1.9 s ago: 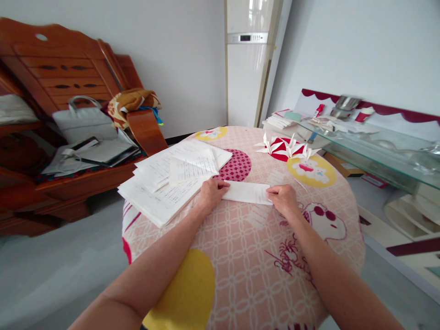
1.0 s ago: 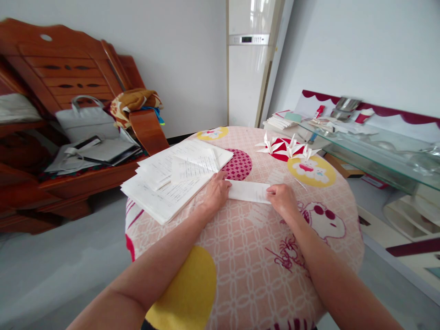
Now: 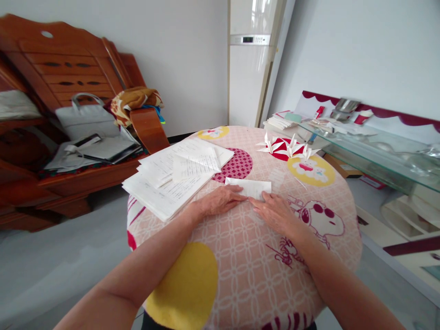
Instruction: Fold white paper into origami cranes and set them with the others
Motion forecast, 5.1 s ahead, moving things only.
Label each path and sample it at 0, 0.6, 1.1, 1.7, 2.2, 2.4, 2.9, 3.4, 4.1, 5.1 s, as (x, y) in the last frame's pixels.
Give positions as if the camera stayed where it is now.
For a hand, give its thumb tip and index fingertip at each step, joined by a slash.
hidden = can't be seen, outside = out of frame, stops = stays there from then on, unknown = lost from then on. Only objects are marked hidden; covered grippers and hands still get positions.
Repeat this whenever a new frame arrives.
white origami paper: (248, 189) (248, 189) (248, 190) (249, 188) (248, 188) (253, 182) (255, 195) stops
left hand: (239, 202)/(248, 200) (228, 203)/(235, 202) (223, 202)/(229, 202) (233, 184)/(235, 167) (230, 178)/(230, 169) (233, 172)/(233, 163) (240, 181)/(239, 166) (234, 179)/(235, 177) (240, 190)/(241, 188) (242, 186)/(243, 189)
right hand: (256, 208)/(250, 200) (262, 206)/(263, 213) (267, 206)/(266, 210) (272, 191)/(272, 178) (270, 192)/(273, 173) (276, 187)/(280, 170) (278, 184)/(281, 174) unknown

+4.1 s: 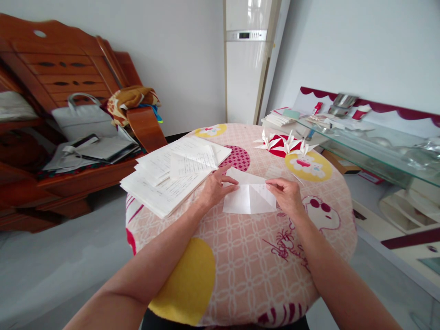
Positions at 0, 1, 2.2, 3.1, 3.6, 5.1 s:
white origami paper: (250, 192) (250, 191) (248, 194) (249, 195) (247, 199) (251, 202)
left hand: (237, 186)/(238, 184) (238, 183)/(240, 186) (249, 189)/(254, 188) (248, 190)/(252, 189) (250, 191)/(254, 187) (253, 188)/(252, 190)
right hand: (268, 186)/(265, 184) (267, 184)/(265, 183) (262, 189)/(254, 188) (260, 192)/(254, 192) (259, 195)/(254, 194) (256, 196)/(253, 194)

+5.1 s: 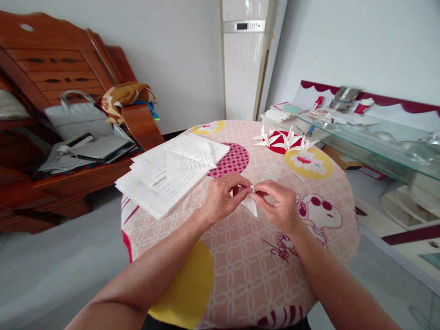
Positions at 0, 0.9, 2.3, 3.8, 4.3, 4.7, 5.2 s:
left hand: (251, 188)/(251, 189) (251, 185)/(250, 188) (248, 185)/(247, 189) (241, 200)/(250, 201) stops
right hand: (255, 195)/(252, 194) (257, 191)/(255, 191) (256, 192)/(257, 196) (254, 198)/(252, 194) (253, 201)/(248, 190) (259, 212)/(249, 194) (262, 224)/(247, 208)

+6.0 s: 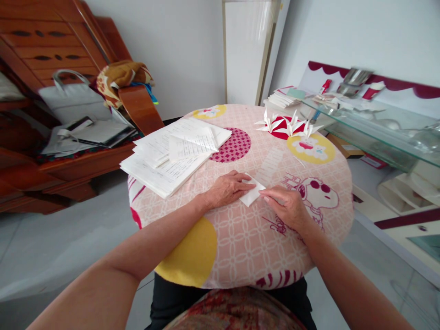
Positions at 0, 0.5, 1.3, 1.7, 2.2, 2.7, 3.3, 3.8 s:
right hand: (268, 197)/(258, 194) (273, 192)/(260, 188) (265, 185)/(264, 192) (264, 186)/(260, 191) (258, 194)/(251, 193) (265, 195)/(253, 191) (261, 192)/(252, 196) (255, 194)/(247, 200)

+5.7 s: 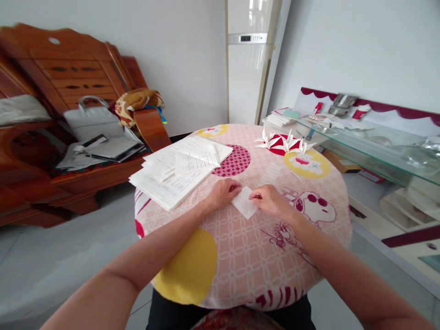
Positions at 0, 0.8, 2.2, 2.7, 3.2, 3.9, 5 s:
white origami paper: (245, 203) (245, 200) (241, 196) stops
left hand: (239, 189)/(242, 186) (246, 186)/(246, 185) (238, 185)/(246, 182) (244, 211)/(248, 197) (243, 206)/(246, 202) (243, 200)/(243, 201) (240, 195)/(237, 198)

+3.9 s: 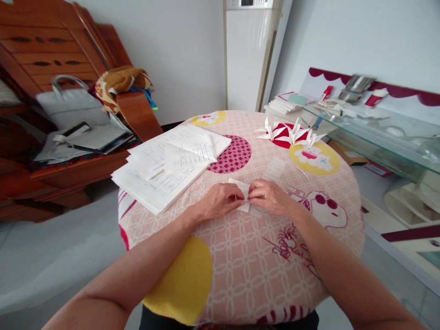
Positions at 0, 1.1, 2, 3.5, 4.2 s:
left hand: (243, 201)/(243, 203) (239, 195)/(236, 198) (238, 193)/(236, 197) (233, 197)/(235, 196) (221, 201)/(227, 199)

